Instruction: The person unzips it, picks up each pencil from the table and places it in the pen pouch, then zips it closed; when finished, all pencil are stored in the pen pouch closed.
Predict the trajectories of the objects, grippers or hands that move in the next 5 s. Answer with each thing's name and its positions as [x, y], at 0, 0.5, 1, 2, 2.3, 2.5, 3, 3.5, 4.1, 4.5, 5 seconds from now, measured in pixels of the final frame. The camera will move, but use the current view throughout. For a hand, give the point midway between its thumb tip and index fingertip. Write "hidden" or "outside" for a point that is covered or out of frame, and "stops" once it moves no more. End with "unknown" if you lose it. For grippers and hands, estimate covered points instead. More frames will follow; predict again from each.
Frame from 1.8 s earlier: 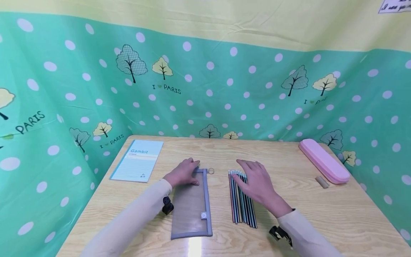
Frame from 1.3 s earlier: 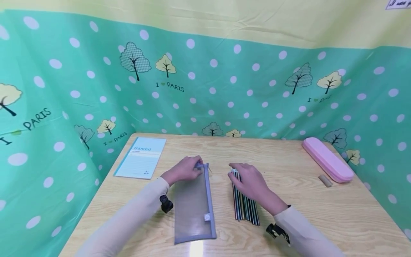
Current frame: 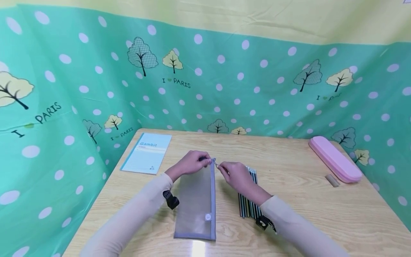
gray mesh zipper pen pouch: [196, 200] [199, 194] [199, 192] [195, 180] [195, 181] [194, 181] [193, 180] [194, 182] [200, 181] [198, 185] [199, 188]
left hand: [209, 163] [207, 159] [207, 157] [196, 145] [197, 146] [196, 146] [195, 145] [195, 145] [194, 152] [186, 156] [193, 158]
right hand: [216, 170] [217, 177] [217, 183] [219, 203] [219, 206] [219, 208] [219, 213] [218, 208] [220, 201] [224, 196] [223, 195]

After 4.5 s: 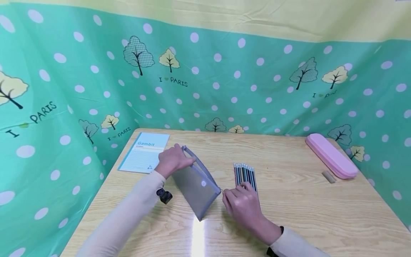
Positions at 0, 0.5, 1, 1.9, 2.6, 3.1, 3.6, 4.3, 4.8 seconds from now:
gray mesh zipper pen pouch: [196, 183] [197, 186] [202, 173] [201, 175] stops
dark blue striped pencil: [255, 181] [255, 181] [255, 181] [255, 181] [258, 190] [260, 190] [251, 180] [231, 171] [216, 172]
left hand: [184, 155] [191, 157] [193, 153] [194, 154] [193, 156] [193, 160] stops
right hand: [223, 194] [221, 193] [225, 190] [255, 184] [257, 185] [257, 184] [254, 172] [245, 162] [235, 161]

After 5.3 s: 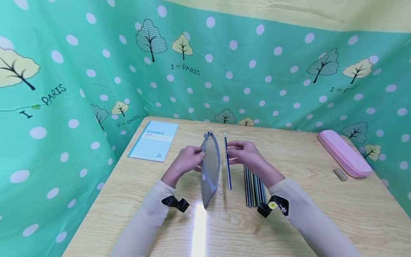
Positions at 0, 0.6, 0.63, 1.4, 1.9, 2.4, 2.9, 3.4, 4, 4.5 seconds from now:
dark blue striped pencil: [227, 161] [215, 156] [215, 156] hidden hidden hidden hidden hidden hidden hidden
teal striped pencil: [264, 187] [264, 187] [264, 187] [264, 187] [264, 187] [264, 187] [266, 186] [268, 188] [264, 183] [254, 174]
right hand: [225, 148] [215, 144] [214, 144] [224, 143] [257, 156] [261, 169] [260, 170] [260, 172] [260, 165] [251, 154]

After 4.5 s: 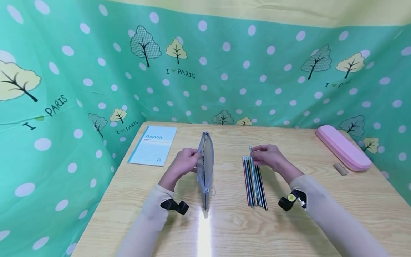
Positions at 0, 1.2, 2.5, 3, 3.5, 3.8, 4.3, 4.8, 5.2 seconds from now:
teal striped pencil: [254, 173] [218, 160] [208, 160] [205, 168] stops
blue striped pencil: [262, 186] [262, 186] [262, 186] [262, 186] [262, 186] [262, 186] [263, 185] [268, 187] [260, 177]
right hand: [250, 153] [219, 141] [209, 141] [229, 139] [249, 156] [257, 163] [260, 169] [260, 168] [255, 157]

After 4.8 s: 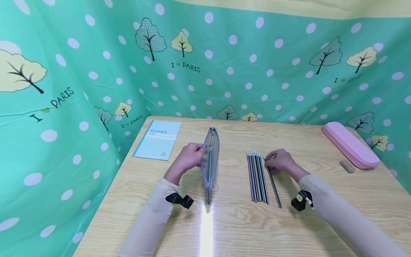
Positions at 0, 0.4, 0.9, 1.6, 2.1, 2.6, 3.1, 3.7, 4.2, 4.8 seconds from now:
blue striped pencil: [273, 183] [264, 173] [247, 161] [222, 154] [216, 152] [214, 151] [214, 151] hidden hidden hidden
right hand: [265, 164] [260, 153] [245, 141] [223, 134] [218, 131] [216, 132] [215, 131] [222, 129] [254, 142] [260, 160]

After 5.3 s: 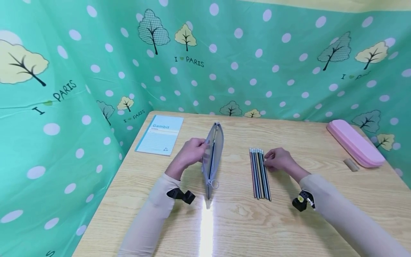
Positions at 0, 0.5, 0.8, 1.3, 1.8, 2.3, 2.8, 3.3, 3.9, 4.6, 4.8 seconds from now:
black striped pencil: [266, 176] [271, 177] [267, 170] [254, 155] [237, 152] [225, 149] [219, 149] [219, 148] hidden hidden hidden
right hand: [263, 163] [265, 163] [264, 155] [255, 139] [240, 133] [229, 132] [225, 129] [223, 129] [246, 129] [261, 156] [262, 163]

